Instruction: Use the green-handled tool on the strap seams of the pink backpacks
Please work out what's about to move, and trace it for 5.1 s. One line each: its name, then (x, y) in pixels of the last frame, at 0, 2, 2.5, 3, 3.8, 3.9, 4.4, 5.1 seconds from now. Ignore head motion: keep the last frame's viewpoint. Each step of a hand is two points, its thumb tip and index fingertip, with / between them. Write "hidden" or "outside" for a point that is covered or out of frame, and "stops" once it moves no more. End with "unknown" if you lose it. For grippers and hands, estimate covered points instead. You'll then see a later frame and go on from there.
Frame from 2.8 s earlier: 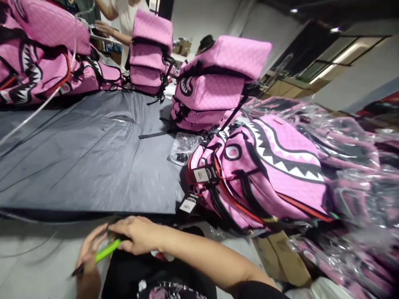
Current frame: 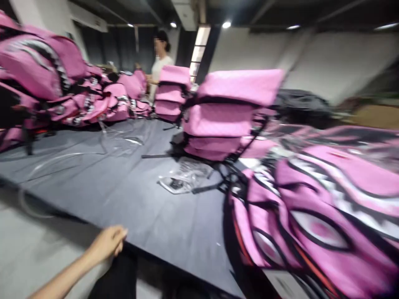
green-handled tool: hidden (130, 287) (212, 287) (196, 283) (214, 247) (210, 246) (205, 244) (206, 241)
pink shark-print backpack: (340, 216) (141, 287) (144, 252) (142, 240) (142, 227) (142, 226) stops
left hand: (141, 200)/(140, 195) (108, 271)/(124, 276) outside/(149, 267) (198, 242)/(187, 225) (181, 237)/(177, 231) stops

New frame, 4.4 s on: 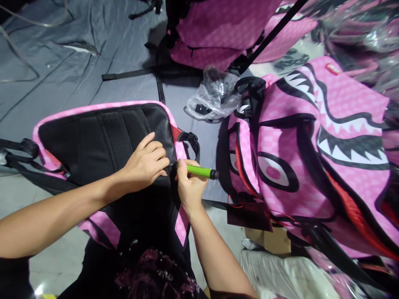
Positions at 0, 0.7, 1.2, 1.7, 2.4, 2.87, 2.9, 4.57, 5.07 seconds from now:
green-handled tool: (197, 171) (198, 168) (202, 168) outside (178, 255) (195, 204) (192, 201) (189, 189) (185, 187)
pink shark-print backpack: (117, 170) (118, 167) (120, 169) (97, 240) (158, 231) (154, 218) (154, 217) (156, 201) (154, 200)
left hand: (169, 170)/(162, 165) (167, 169)/(162, 164) (169, 169)/(161, 160) (193, 232)/(160, 206) (157, 180)/(175, 135) (159, 171)/(177, 134) (159, 171)/(177, 134) (178, 151)/(195, 136) (178, 151)/(194, 136)

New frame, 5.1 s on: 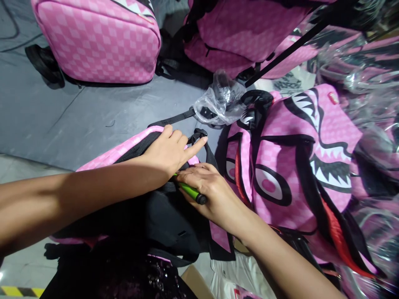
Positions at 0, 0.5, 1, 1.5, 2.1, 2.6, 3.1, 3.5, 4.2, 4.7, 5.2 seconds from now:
green-handled tool: (190, 191) (194, 190) (190, 192) (176, 196) (164, 193) (159, 187) (224, 189) (219, 170) (213, 146) (210, 136) (185, 164)
pink shark-print backpack: (153, 201) (155, 201) (155, 204) (156, 219) (165, 216) (163, 214) (147, 216) (153, 193) (153, 202) (149, 205) (144, 223)
clear plastic bag of small parts: (220, 100) (220, 100) (220, 100) (220, 100) (220, 100) (220, 100) (220, 100) (222, 101) (203, 111) (209, 109) (211, 102)
left hand: (185, 152)/(203, 139) (184, 152)/(202, 139) (182, 153)/(201, 139) (139, 173)/(174, 119) (127, 159)/(169, 128) (128, 155)/(164, 126) (128, 154)/(161, 127) (125, 151)/(159, 126) (124, 152)/(157, 125) (127, 153)/(158, 124) (126, 156)/(155, 119)
right hand: (186, 188)/(182, 194) (188, 189)/(187, 195) (185, 190)/(185, 196) (169, 195)/(162, 191) (155, 191)/(150, 183) (154, 182)/(150, 178) (205, 166)/(198, 159) (199, 120)/(201, 113) (192, 137)/(197, 133) (209, 138)/(206, 139) (172, 167)/(164, 162)

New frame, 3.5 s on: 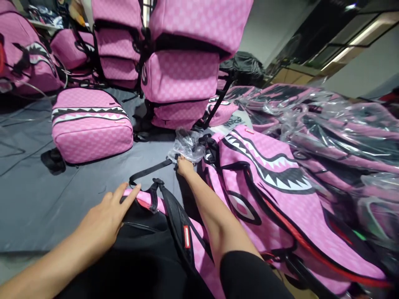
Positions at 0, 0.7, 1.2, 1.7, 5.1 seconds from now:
green-handled tool: (189, 209) (186, 187) (185, 178) (161, 212) hidden
pink shark-print backpack: (143, 249) (146, 259) (142, 266) (139, 289) hidden
pink shark-print backpack: (284, 195) (284, 195) (284, 195) (284, 195) (296, 180)
clear plastic bag of small parts: (188, 147) (179, 156) (180, 155) (179, 151) (179, 151)
left hand: (115, 212)/(139, 184) (114, 213)/(138, 184) (117, 214)/(138, 183) (115, 217)/(135, 181) (287, 131)/(276, 128)
right hand: (174, 166)/(174, 160) (174, 180)/(177, 175) (184, 180)/(183, 181) (152, 217)/(146, 214) unknown

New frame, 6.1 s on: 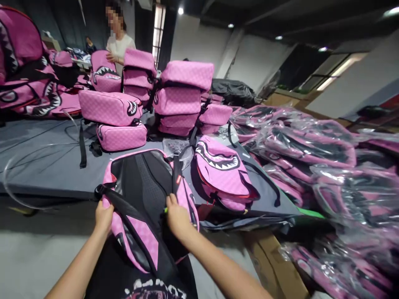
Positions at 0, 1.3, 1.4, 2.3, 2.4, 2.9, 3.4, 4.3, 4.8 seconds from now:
green-handled tool: (166, 210) (211, 210) (199, 194) (189, 181) (190, 182) (187, 180) (189, 181) (191, 187) (188, 195)
pink shark-print backpack: (148, 208) (156, 191) (153, 188) (146, 182) (147, 182) (149, 184) (156, 191) (160, 185) (183, 211)
right hand: (172, 214)/(166, 203) (201, 195)/(195, 200) (203, 179)/(191, 186) (180, 178)/(181, 182) (180, 178)/(181, 182) (179, 178)/(180, 182) (179, 178)/(180, 182) (183, 181)/(183, 171) (178, 189)/(176, 180)

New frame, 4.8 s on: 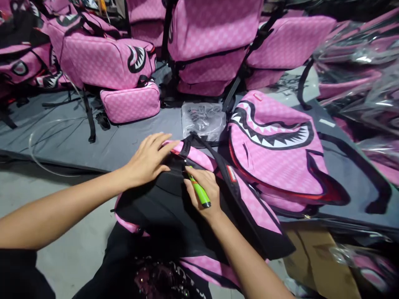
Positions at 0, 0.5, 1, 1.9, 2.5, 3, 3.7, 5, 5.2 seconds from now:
green-handled tool: (199, 191) (193, 197) (195, 184) (187, 178) (181, 177) (183, 177) (175, 180) (164, 175) (166, 175)
pink shark-print backpack: (190, 212) (186, 203) (180, 196) (176, 192) (177, 193) (177, 193) (187, 198) (178, 193) (179, 193)
left hand: (170, 163)/(176, 145) (172, 175)/(185, 143) (177, 172)/(196, 146) (175, 163)/(191, 142) (175, 162)/(191, 144) (175, 163)/(190, 144) (154, 168)/(172, 143) (152, 163)/(170, 144) (154, 162)/(170, 144)
right hand: (187, 180)/(183, 168) (180, 192)/(176, 178) (188, 182)/(184, 176) (179, 178)/(177, 173) (175, 174)/(175, 173) (175, 174)/(174, 172) (168, 178)/(168, 174) (157, 173)/(154, 170) (157, 174)/(154, 170)

